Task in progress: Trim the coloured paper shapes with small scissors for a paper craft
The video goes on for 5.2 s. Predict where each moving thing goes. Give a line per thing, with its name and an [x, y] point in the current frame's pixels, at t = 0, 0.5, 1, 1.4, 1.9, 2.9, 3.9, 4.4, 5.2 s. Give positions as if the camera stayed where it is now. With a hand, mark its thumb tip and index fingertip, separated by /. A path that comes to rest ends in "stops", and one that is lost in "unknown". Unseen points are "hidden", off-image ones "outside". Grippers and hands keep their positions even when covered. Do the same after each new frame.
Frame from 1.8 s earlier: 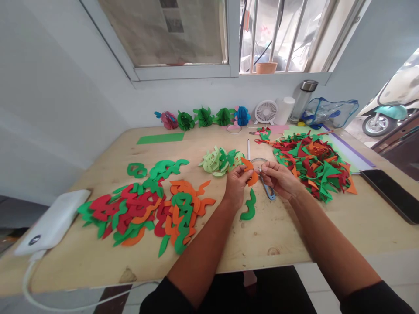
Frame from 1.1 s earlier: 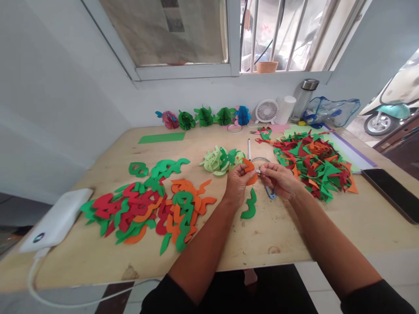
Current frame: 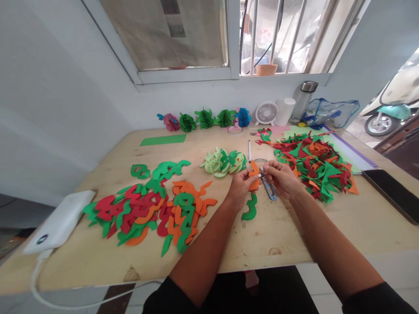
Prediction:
left hand: [261, 175]/[257, 174] [264, 180]/[261, 176] [259, 183]/[262, 177] stops

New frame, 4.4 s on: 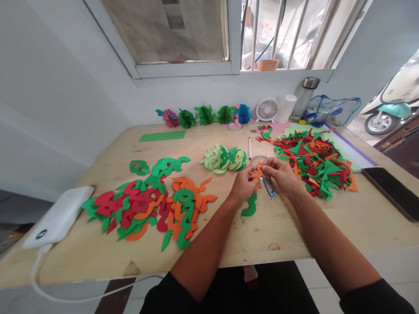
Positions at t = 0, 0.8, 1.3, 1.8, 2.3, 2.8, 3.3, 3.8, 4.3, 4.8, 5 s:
left hand: [260, 181]/[263, 171] [261, 181]/[265, 168] [261, 181]/[265, 168] [260, 180]/[264, 169] [263, 180]/[265, 174] [264, 176]/[261, 173] [261, 170]/[256, 168] stops

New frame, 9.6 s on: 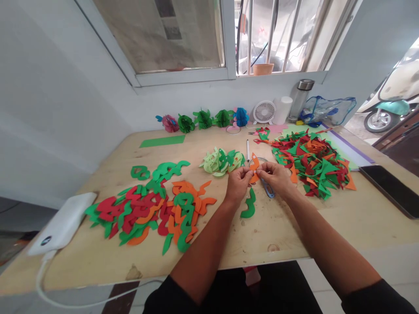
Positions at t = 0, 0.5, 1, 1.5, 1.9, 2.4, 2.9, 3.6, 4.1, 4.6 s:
right hand: [257, 172]/[259, 175] [258, 173]/[258, 175] [257, 173]/[258, 175] [257, 170]/[259, 175] [260, 168]/[260, 170] [257, 171]/[262, 175] [266, 166]/[266, 169] [268, 171]/[265, 170] stops

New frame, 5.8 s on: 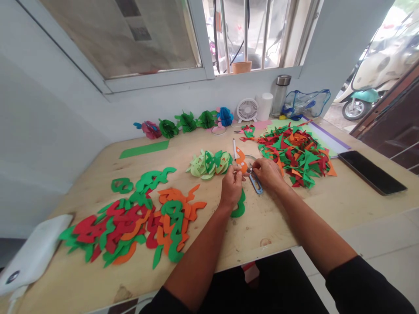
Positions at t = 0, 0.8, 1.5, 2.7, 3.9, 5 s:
right hand: [256, 170]/[254, 170] [254, 169]/[252, 169] [254, 169]/[253, 170] [242, 170]/[246, 172] stops

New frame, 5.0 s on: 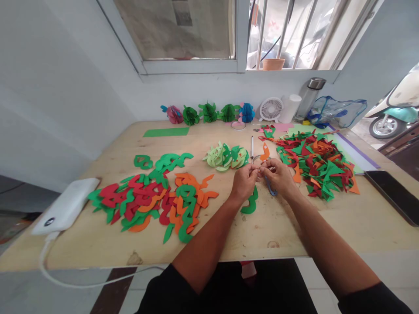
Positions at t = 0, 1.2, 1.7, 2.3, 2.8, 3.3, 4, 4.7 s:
curved orange paper cutout: [264, 155] [264, 155] [262, 157] [259, 155] [260, 156] [251, 160] [251, 161] [257, 170]
left hand: [259, 171]/[261, 173] [259, 171]/[261, 173] [257, 169]/[258, 170] [256, 165]/[254, 169] [258, 167]/[254, 159] [258, 166]/[252, 161] [253, 166]/[254, 165] [255, 166]/[256, 168]
right hand: [261, 169]/[262, 171] [261, 169]/[261, 171] [266, 164]/[266, 166] [269, 160]/[269, 164] [263, 167]/[264, 173] [259, 170]/[261, 177] [256, 173]/[257, 177] [263, 169]/[262, 175]

